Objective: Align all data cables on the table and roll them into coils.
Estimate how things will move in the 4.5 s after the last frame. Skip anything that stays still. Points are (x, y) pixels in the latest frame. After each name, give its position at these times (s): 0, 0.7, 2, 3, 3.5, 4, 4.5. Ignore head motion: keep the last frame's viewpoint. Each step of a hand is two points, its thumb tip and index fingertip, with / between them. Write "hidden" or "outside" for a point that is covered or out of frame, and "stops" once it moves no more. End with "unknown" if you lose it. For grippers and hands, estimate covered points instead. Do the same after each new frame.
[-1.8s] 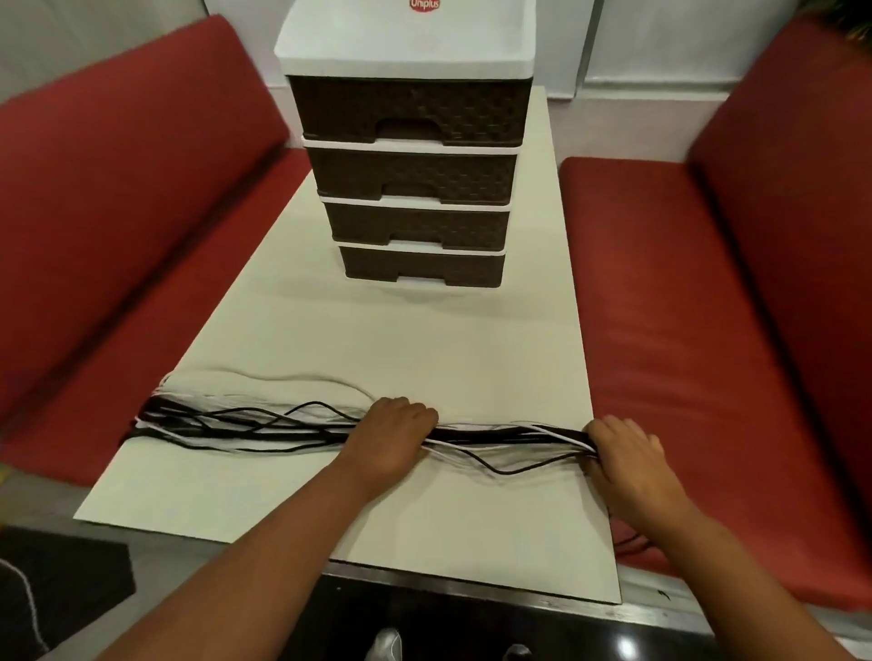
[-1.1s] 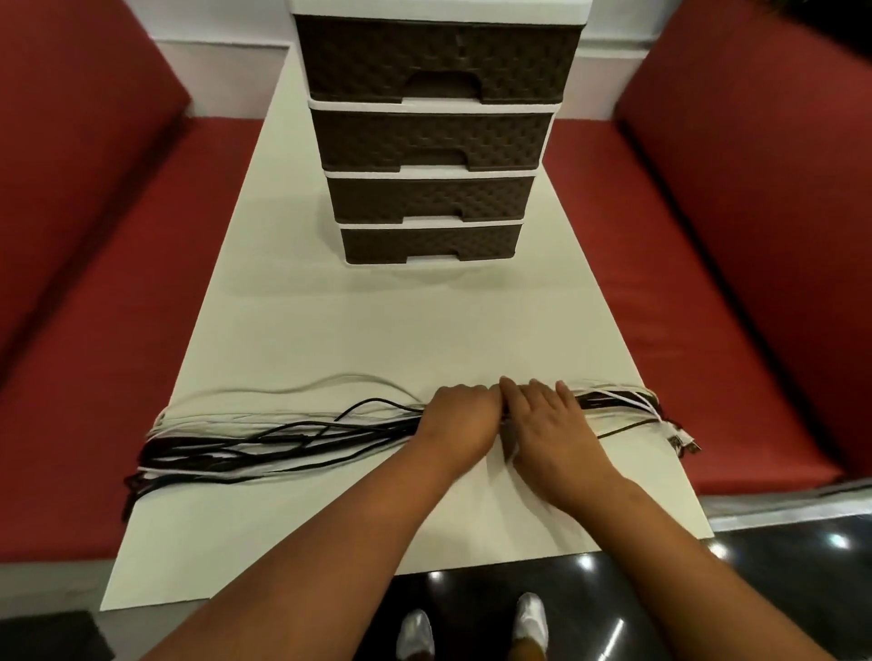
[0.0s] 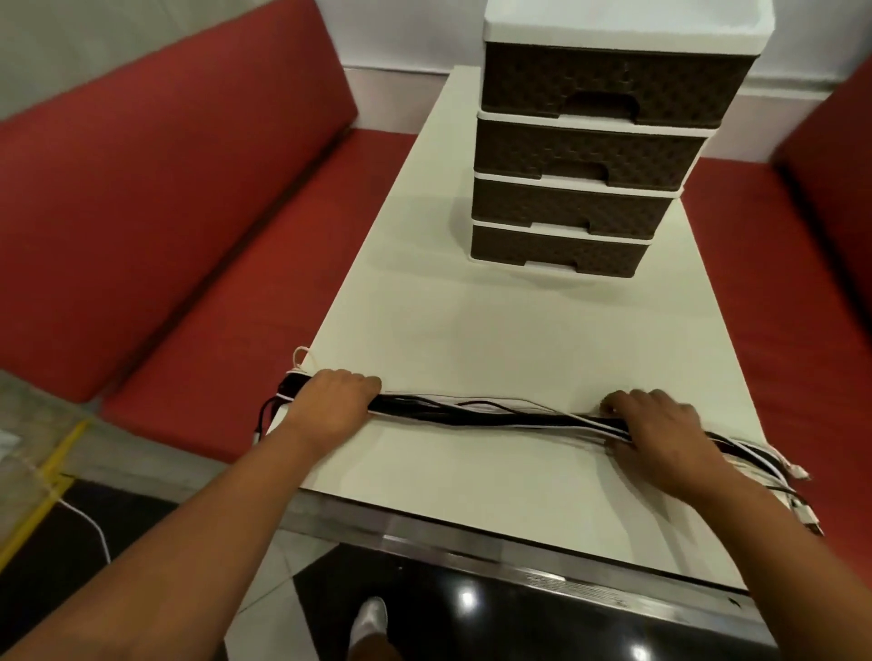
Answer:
bundle of black and white data cables: (497, 416) (505, 432) (762, 424) (736, 561) outside (701, 269) (580, 218)
left hand: (351, 402)/(358, 402) (349, 382)/(340, 379) (569, 69)/(562, 154) (777, 386)/(826, 539) unknown
right hand: (608, 434)/(602, 400) (369, 390)/(381, 392) (715, 584)/(731, 596) (764, 555)/outside unknown

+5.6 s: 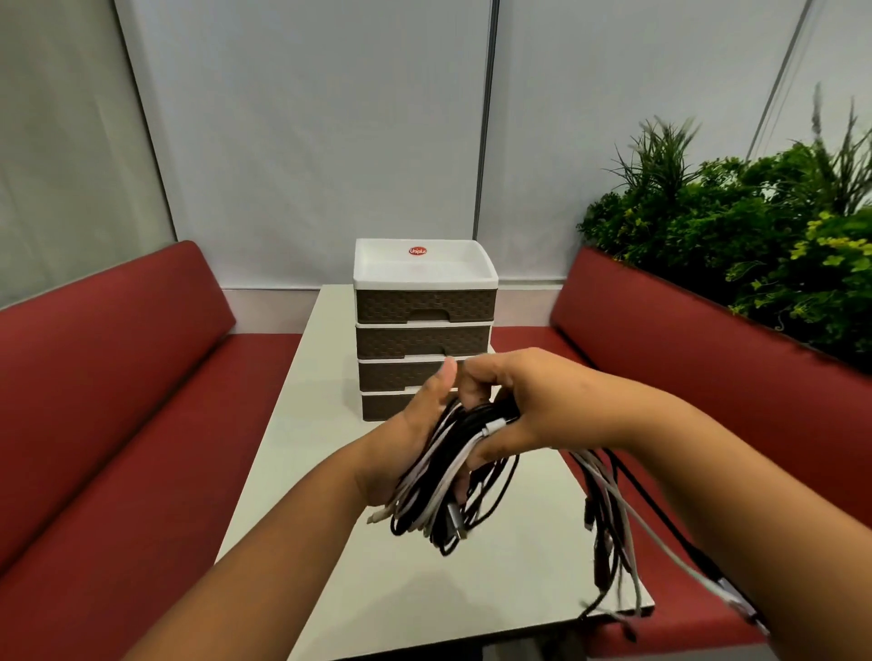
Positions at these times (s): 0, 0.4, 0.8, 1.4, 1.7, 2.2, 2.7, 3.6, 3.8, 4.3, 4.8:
bundle of black and white data cables: (450, 470) (472, 522) (479, 508) (505, 468) (505, 450) (475, 364) (471, 359) (525, 432) (518, 428) (514, 467) (470, 422)
left hand: (473, 367)/(491, 456) (467, 521)/(483, 518) (458, 518)/(469, 521) (483, 435)/(491, 424) (504, 392)/(496, 389) (446, 311)/(437, 318) (439, 307)/(430, 313) (525, 383)/(526, 388) (516, 381)/(515, 378) (515, 420)/(522, 415) (454, 375)/(449, 383)
right hand: (467, 460)/(473, 412) (511, 475)/(498, 430) (526, 466)/(526, 451) (526, 436)/(510, 428) (513, 415)/(504, 409) (558, 492)/(509, 485) (585, 480)/(555, 432) (544, 395)/(530, 370) (547, 395)/(529, 367) (539, 430)/(511, 405) (534, 412)/(529, 414)

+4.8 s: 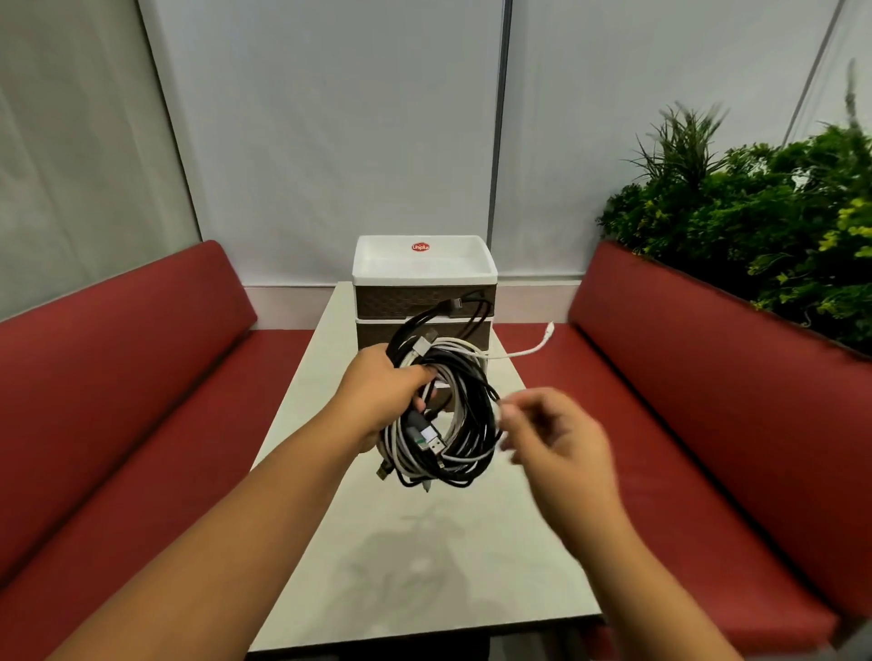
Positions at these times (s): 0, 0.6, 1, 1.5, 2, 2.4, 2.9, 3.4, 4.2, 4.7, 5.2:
bundle of black and white data cables: (447, 416) (458, 428) (448, 417) (428, 382) (432, 407) (452, 433) (468, 457) (457, 426) (454, 499) (473, 461) (462, 447)
left hand: (432, 369)/(428, 377) (467, 389)/(458, 384) (441, 377)/(446, 380) (404, 337)/(402, 344) (430, 364)/(419, 363) (461, 390)/(445, 383) (490, 404)/(504, 370) (465, 374)/(465, 353) (479, 448)/(487, 427) (473, 417)/(494, 380) (478, 402)/(468, 350)
right hand: (502, 407)/(497, 409) (443, 420)/(432, 424) (446, 398)/(433, 409) (482, 458)/(475, 483) (507, 471)/(509, 433) (483, 339)/(472, 339) (505, 380)/(495, 386) (440, 507)/(479, 486) (515, 380)/(505, 375) unknown

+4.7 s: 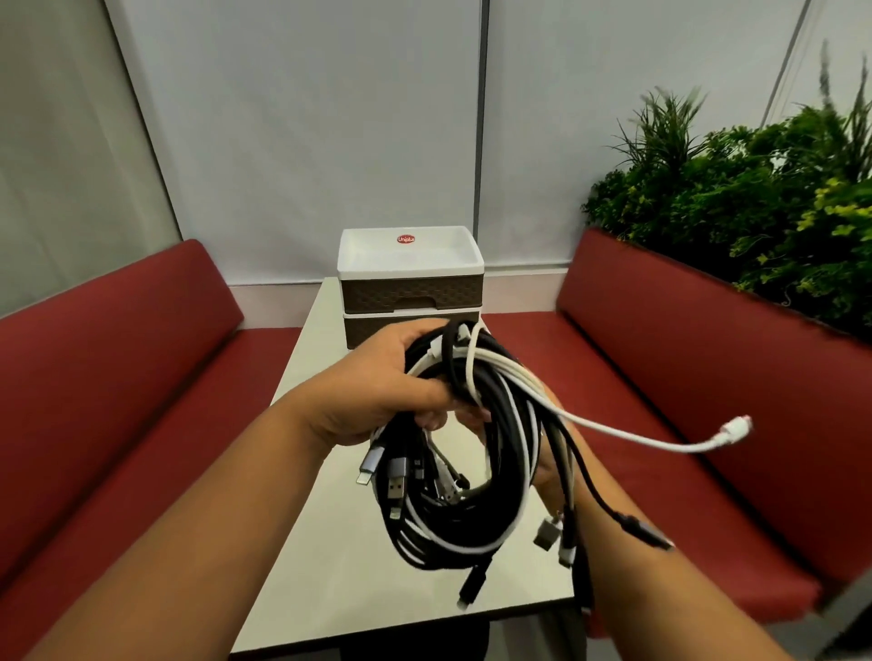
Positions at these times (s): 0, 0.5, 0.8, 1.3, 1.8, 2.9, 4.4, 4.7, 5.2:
bundle of black and white data cables: (463, 450) (452, 437) (451, 437) (442, 407) (457, 411) (453, 420) (448, 423) (445, 413) (448, 422)
left hand: (462, 407)/(481, 369) (466, 391)/(455, 340) (470, 391)/(453, 380) (470, 365)/(444, 361) (491, 374)/(465, 358) (478, 378)/(460, 359) (420, 339)/(428, 340) (408, 334)/(424, 337) (425, 338)/(433, 338)

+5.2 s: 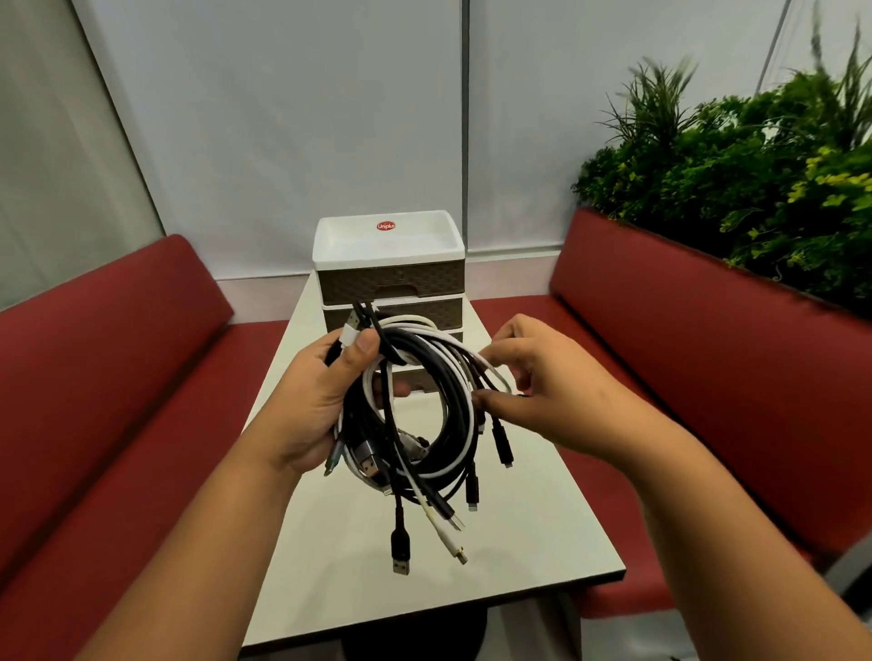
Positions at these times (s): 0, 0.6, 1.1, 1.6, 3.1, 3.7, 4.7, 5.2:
bundle of black and white data cables: (411, 416) (432, 412) (432, 404) (423, 400) (409, 430) (398, 433) (411, 453) (414, 448)
left hand: (379, 329)/(398, 328) (407, 332)/(427, 336) (408, 331)/(418, 336) (399, 330)/(400, 334) (395, 361)/(396, 361) (387, 363)/(390, 363) (401, 370)/(411, 376) (400, 360)/(417, 365)
right hand: (469, 397)/(467, 379) (462, 395)/(450, 384) (460, 382)/(440, 367) (458, 372)/(431, 363) (433, 436)/(423, 367) (412, 426)/(418, 373) (461, 405)/(445, 384) (463, 434)/(448, 410)

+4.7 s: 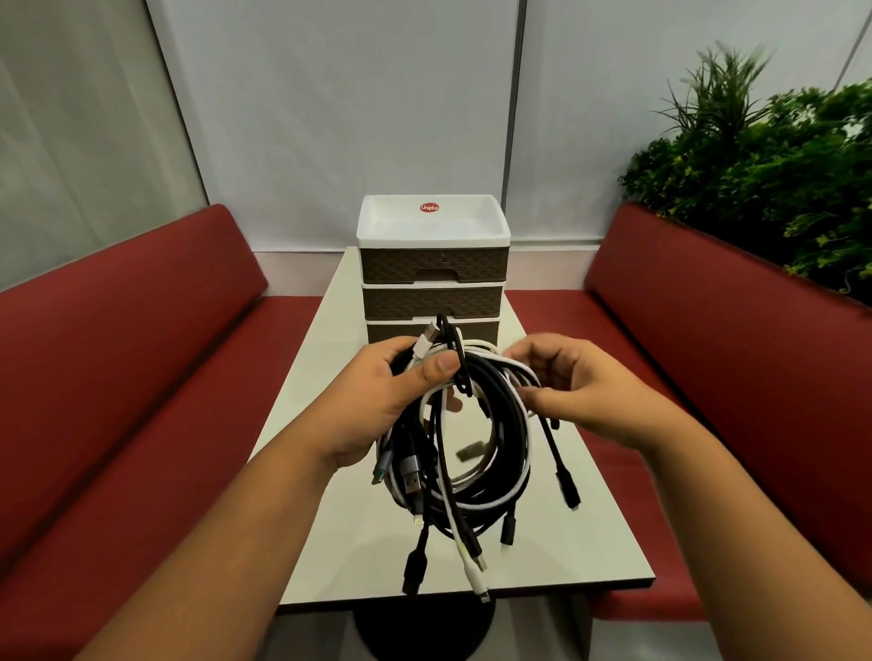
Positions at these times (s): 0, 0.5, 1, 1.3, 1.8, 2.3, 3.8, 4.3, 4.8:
bundle of black and white data cables: (458, 439) (462, 434) (474, 438) (471, 436) (459, 429) (451, 430) (455, 452) (453, 458) (450, 464)
left hand: (455, 354)/(461, 362) (456, 345)/(469, 351) (474, 353)/(477, 356) (459, 347)/(475, 356) (444, 345)/(459, 370) (432, 346)/(444, 376) (451, 376)/(457, 386) (454, 389)/(453, 395) (453, 397)/(450, 400)
right hand: (512, 395)/(495, 373) (511, 425)/(497, 400) (503, 412)/(495, 405) (497, 428)/(489, 412) (509, 412)/(471, 393) (514, 347)/(514, 334) (494, 463)/(480, 447) (504, 488)/(491, 481) (477, 486)/(481, 479)

